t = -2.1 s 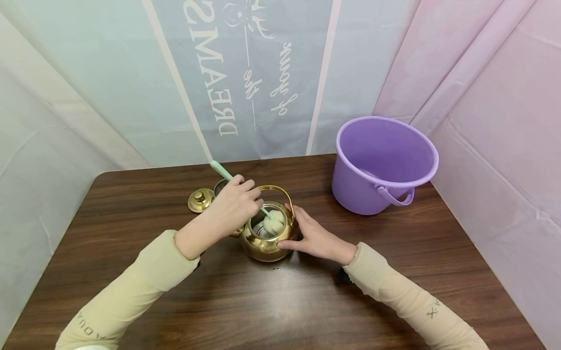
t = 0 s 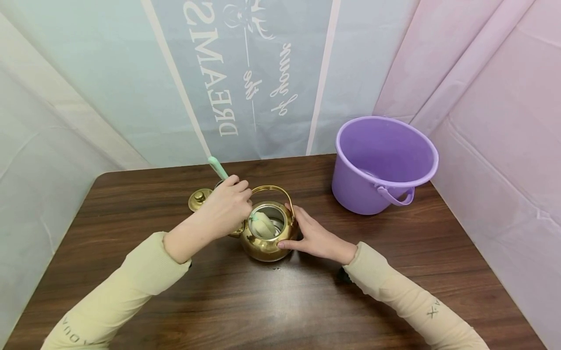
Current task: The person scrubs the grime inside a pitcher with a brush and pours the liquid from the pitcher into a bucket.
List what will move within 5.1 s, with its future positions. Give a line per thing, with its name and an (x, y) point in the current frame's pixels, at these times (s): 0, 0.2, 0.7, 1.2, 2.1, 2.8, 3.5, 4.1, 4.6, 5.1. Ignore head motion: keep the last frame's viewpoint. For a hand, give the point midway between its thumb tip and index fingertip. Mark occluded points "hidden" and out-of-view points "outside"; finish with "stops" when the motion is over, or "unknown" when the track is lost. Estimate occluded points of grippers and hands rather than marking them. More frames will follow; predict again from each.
mint green sponge brush: (255, 218) (255, 219) (255, 224) (262, 225) (268, 216) (267, 213) (263, 213) (259, 215) (256, 217) (256, 219)
left hand: (242, 207) (241, 210) (243, 216) (248, 218) (257, 207) (256, 203) (253, 202) (249, 204) (243, 209) (241, 212)

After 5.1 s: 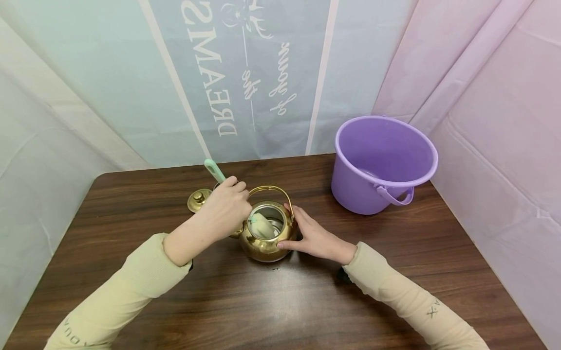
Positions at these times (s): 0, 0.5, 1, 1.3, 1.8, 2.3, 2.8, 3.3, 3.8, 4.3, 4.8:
mint green sponge brush: (254, 219) (254, 222) (257, 227) (261, 227) (266, 222) (267, 216) (266, 214) (263, 213) (259, 214) (255, 216) (253, 218)
left hand: (240, 212) (241, 216) (244, 219) (246, 219) (255, 214) (257, 209) (255, 208) (251, 206) (248, 206) (241, 209) (239, 211)

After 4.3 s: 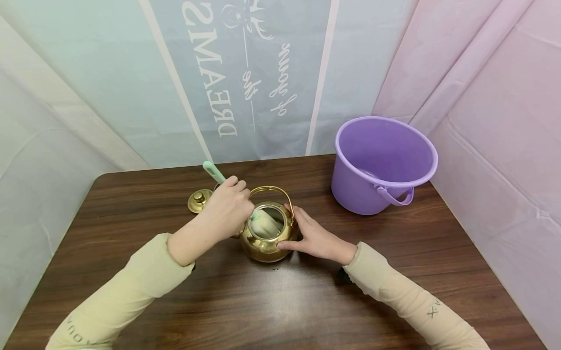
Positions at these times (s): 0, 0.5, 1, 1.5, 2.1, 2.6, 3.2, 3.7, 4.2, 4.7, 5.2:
mint green sponge brush: (256, 217) (254, 219) (253, 222) (254, 225) (260, 226) (267, 223) (267, 217) (267, 215) (265, 214) (261, 215) (257, 217)
left hand: (242, 209) (239, 212) (240, 214) (241, 219) (246, 220) (249, 218) (254, 211) (254, 209) (254, 207) (251, 207) (246, 210)

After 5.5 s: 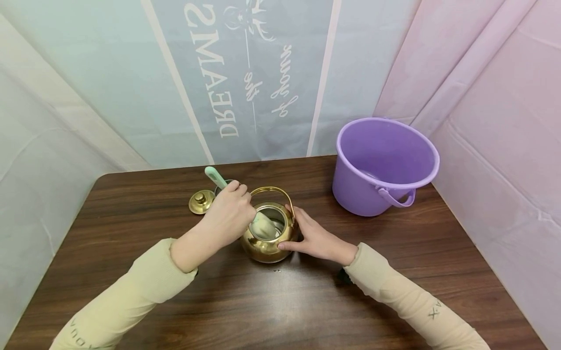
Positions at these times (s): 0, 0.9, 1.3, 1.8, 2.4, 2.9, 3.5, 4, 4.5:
mint green sponge brush: (257, 220) (257, 229) (259, 233) (264, 233) (268, 225) (269, 219) (268, 215) (263, 215) (259, 216)
left hand: (245, 214) (246, 225) (249, 229) (252, 226) (257, 219) (256, 212) (253, 209) (251, 208) (247, 210)

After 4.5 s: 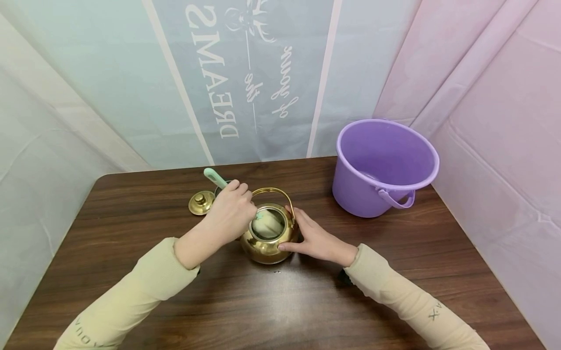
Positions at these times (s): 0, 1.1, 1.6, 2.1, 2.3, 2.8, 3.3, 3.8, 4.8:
mint green sponge brush: (259, 217) (255, 225) (257, 231) (260, 234) (264, 234) (267, 231) (270, 225) (271, 219) (267, 215)
left hand: (247, 211) (242, 218) (245, 226) (250, 231) (252, 230) (256, 224) (259, 219) (258, 212) (256, 210)

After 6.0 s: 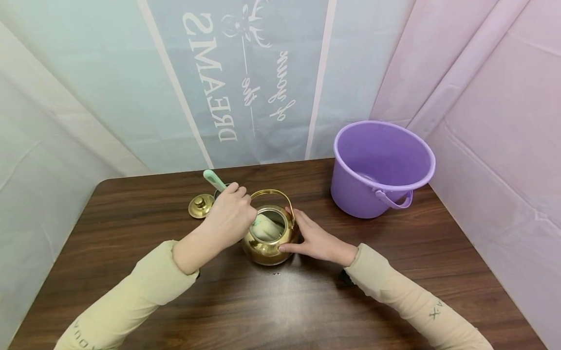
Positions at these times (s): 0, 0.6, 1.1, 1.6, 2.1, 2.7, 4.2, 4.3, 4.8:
mint green sponge brush: (258, 221) (257, 225) (256, 227) (258, 229) (263, 229) (267, 226) (263, 218) (261, 218) (258, 220)

